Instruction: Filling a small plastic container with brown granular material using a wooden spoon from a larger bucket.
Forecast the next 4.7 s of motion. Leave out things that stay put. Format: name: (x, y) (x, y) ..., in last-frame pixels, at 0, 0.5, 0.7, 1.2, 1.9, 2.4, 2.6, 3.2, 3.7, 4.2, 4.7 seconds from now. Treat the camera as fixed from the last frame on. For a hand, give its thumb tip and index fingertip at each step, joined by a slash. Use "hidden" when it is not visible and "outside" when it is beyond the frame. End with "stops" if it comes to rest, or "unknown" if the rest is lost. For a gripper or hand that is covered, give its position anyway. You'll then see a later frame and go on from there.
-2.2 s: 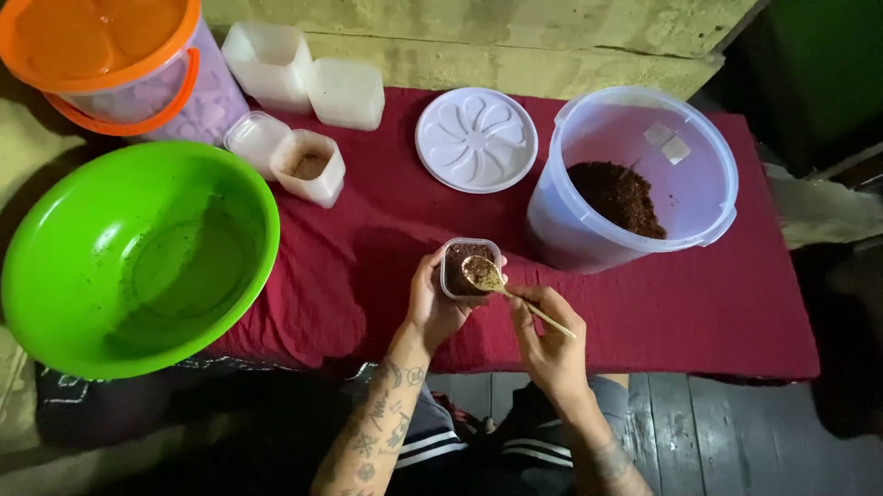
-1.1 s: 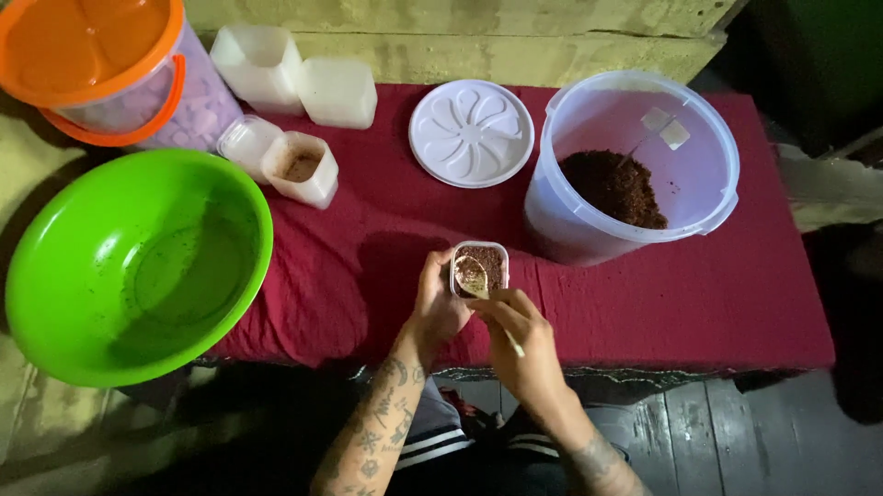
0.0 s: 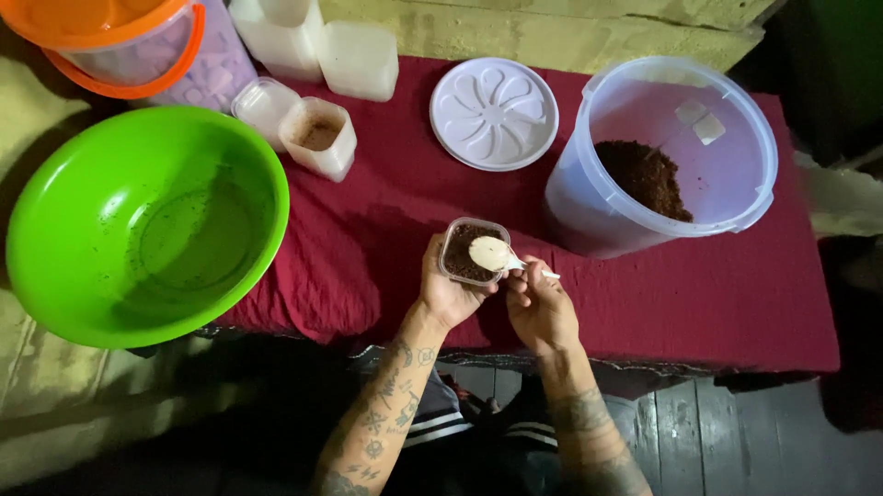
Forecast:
small clear square plastic container: (473, 254) (484, 246) (489, 257) (492, 259) (493, 251) (493, 249) (492, 252) (495, 252) (501, 255) (492, 252) (491, 253)
wooden spoon: (510, 260) (549, 254) (538, 250) (524, 251) (526, 254) (548, 256) (526, 264) (559, 251) (525, 268) (573, 263) (513, 272)
left hand: (456, 226)/(484, 239) (459, 226)/(487, 230) (467, 226)/(494, 231) (473, 227)/(497, 233) (475, 230)/(499, 241) (474, 229)/(496, 240) (474, 228)/(495, 238) (460, 247)/(483, 240) (473, 230)/(498, 237) (466, 215)/(497, 226) (468, 221)/(492, 232)
right hand: (536, 266)/(525, 259) (564, 249)/(563, 257) (549, 240)/(551, 255) (525, 245)/(545, 254) (527, 242)/(530, 238) (556, 245)/(557, 246) (531, 261)/(531, 268) (562, 246)/(564, 241) (526, 266)/(527, 267) (576, 263)/(571, 260) (518, 268)/(512, 280)

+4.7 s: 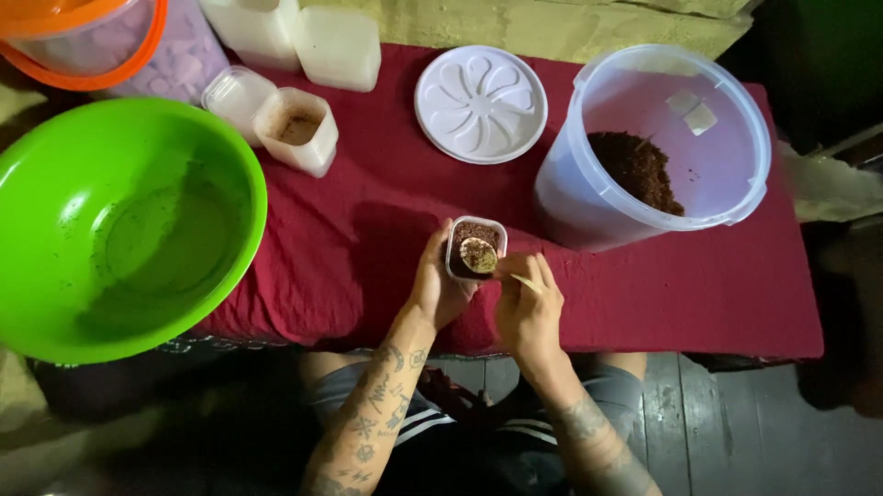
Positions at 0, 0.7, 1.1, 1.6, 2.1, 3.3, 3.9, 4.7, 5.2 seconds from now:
small clear square plastic container: (476, 249) (479, 256) (483, 259) (486, 262) (482, 262) (478, 282) (498, 304) outside (672, 14)
wooden spoon: (499, 269) (511, 269) (525, 258) (514, 260) (510, 265) (598, 305) (709, 352) (778, 385) (797, 155)
left hand: (452, 217)/(477, 228) (454, 224)/(479, 233) (461, 225)/(489, 235) (458, 232)/(483, 240) (458, 229)/(477, 238) (443, 267)/(487, 266) (449, 287)/(525, 305) outside outside
right hand: (504, 265)/(498, 277) (510, 263)/(507, 268) (520, 253)/(520, 253) (517, 257)/(512, 261) (514, 269)/(508, 270) (603, 305)/(600, 308) (724, 354)/(709, 348) (789, 382)/(773, 384) (802, 142)/(794, 145)

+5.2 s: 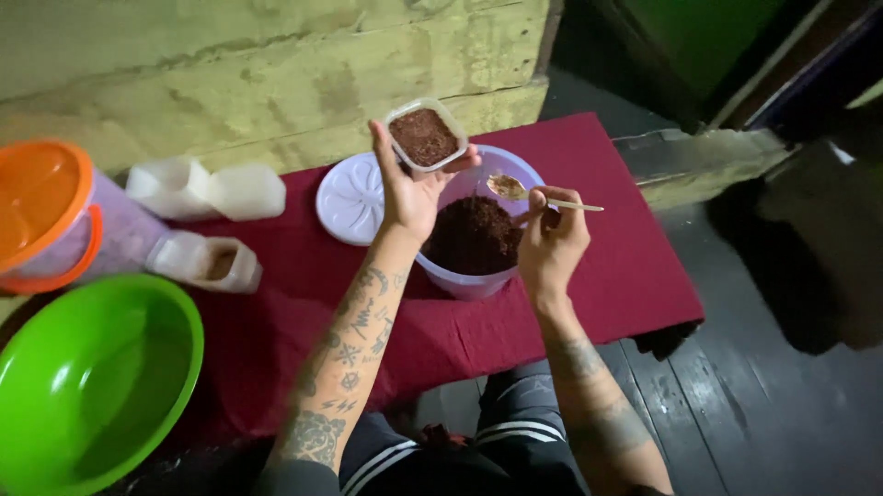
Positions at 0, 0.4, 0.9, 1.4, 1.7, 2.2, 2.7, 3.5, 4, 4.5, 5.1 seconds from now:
small clear square plastic container: (425, 136) (398, 172) (421, 184) (433, 177) (421, 180) (399, 189) (385, 195) (400, 160) (414, 249) (405, 298) (414, 232)
wooden spoon: (541, 198) (519, 246) (503, 270) (489, 226) (481, 203) (488, 223) (497, 206) (470, 241) (486, 217) (447, 237) (525, 163)
translucent lilac bucket of brown granules: (477, 220) (477, 220) (500, 243) (509, 234) (505, 227) (497, 224) (494, 221) (498, 221) (496, 221) (496, 220) (496, 198)
left hand: (376, 127)/(435, 116) (357, 178)/(380, 144) (389, 185)/(407, 161) (400, 180)/(422, 163) (388, 189)/(407, 159) (366, 200)/(371, 167) (344, 201)/(366, 178) (362, 154)/(398, 139) (443, 269)/(409, 222) (428, 332)/(406, 266) (425, 252)/(406, 213)
right hand: (539, 191)/(538, 192) (516, 241)/(519, 242) (499, 272)/(498, 274) (491, 247)/(491, 249) (482, 202)/(476, 198) (488, 224)/(480, 221) (496, 204)/(489, 205) (466, 246)/(455, 251) (482, 224)/(479, 220) (436, 253)/(434, 253) (528, 163)/(518, 156)

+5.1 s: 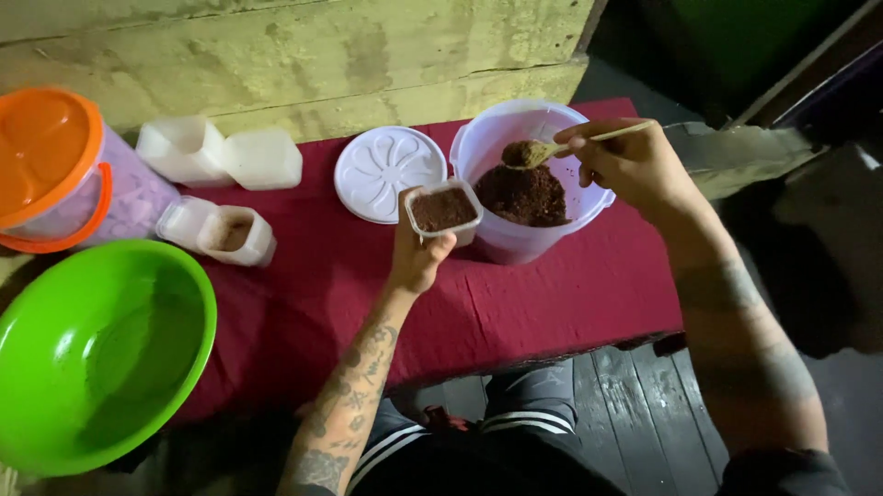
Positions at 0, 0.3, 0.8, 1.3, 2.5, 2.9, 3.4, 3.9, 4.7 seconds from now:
small clear square plastic container: (444, 212) (453, 227) (453, 226) (468, 234) (474, 254) (443, 276) (401, 286) (394, 285) (392, 286)
wooden spoon: (568, 145) (562, 166) (497, 195) (560, 154) (578, 151) (495, 246) (434, 286) stops
left hand: (456, 234)/(435, 192) (467, 251)/(442, 204) (471, 249)/(450, 204) (498, 262)/(458, 209) (496, 282)/(455, 232) (467, 296)/(433, 248) (408, 314)/(380, 265) (409, 310)/(378, 260) (411, 312)/(371, 256)
right hand: (572, 145)/(562, 136) (562, 176)/(557, 158) (488, 209)/(486, 216) (548, 153)/(546, 154) (577, 151)/(571, 146) (506, 240)/(502, 266) (438, 283)/(433, 285) (429, 277)/(431, 284) (430, 294)/(426, 293)

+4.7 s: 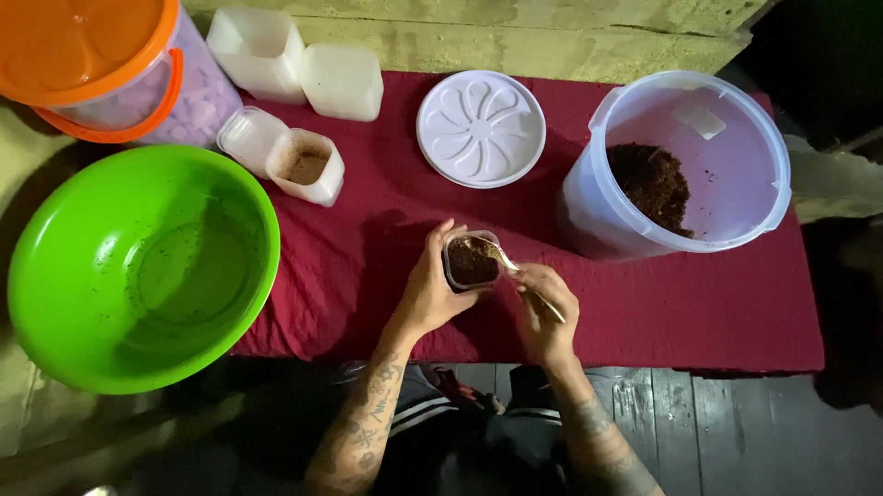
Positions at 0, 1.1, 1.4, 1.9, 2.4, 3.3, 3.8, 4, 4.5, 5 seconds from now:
small clear square plastic container: (472, 262) (470, 258) (471, 255) (474, 255) (479, 256) (491, 262) (502, 253) stops
wooden spoon: (515, 273) (509, 272) (500, 274) (499, 273) (523, 272) (521, 271) (521, 275) (534, 275) (534, 272) (526, 269)
left hand: (484, 293)/(455, 223) (470, 290)/(456, 222) (468, 292)/(453, 222) (473, 290)/(453, 221) (454, 252)/(439, 211) (473, 292)/(481, 218) (493, 289)/(485, 209) (508, 291)/(486, 210) (507, 287)/(482, 212) (506, 289)/(480, 215)
right hand: (515, 281)/(510, 279) (520, 278)/(509, 269) (502, 271)/(491, 270) (501, 274)/(491, 272) (536, 272)/(518, 264) (526, 271)/(515, 267) (526, 279)/(520, 273) (541, 275)/(528, 272) (548, 270)/(531, 268) (543, 267)/(529, 269)

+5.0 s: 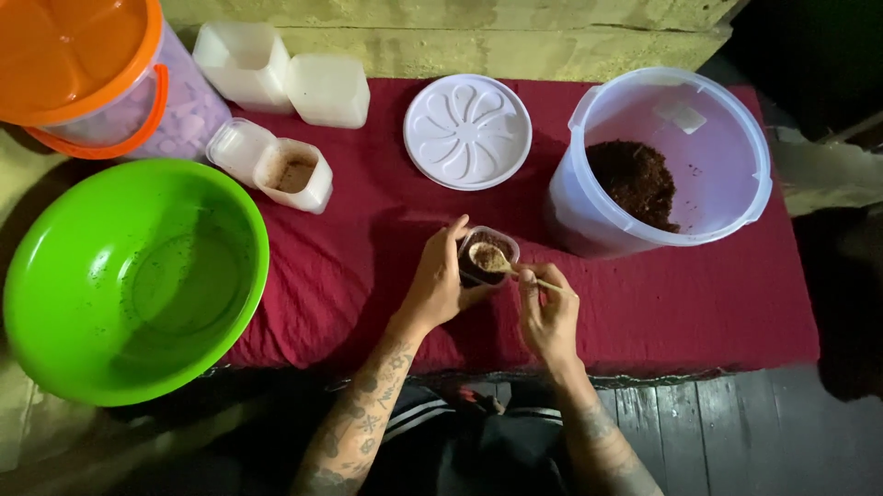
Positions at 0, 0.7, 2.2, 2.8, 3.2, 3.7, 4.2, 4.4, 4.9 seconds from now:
right hand: (527, 267)/(515, 269) (536, 266)/(523, 265) (524, 264)/(517, 258) (522, 276)/(513, 273) (519, 272)/(515, 271) (537, 264)/(526, 261) (502, 273)/(501, 274) (529, 272)/(522, 273) (523, 262)/(518, 264)

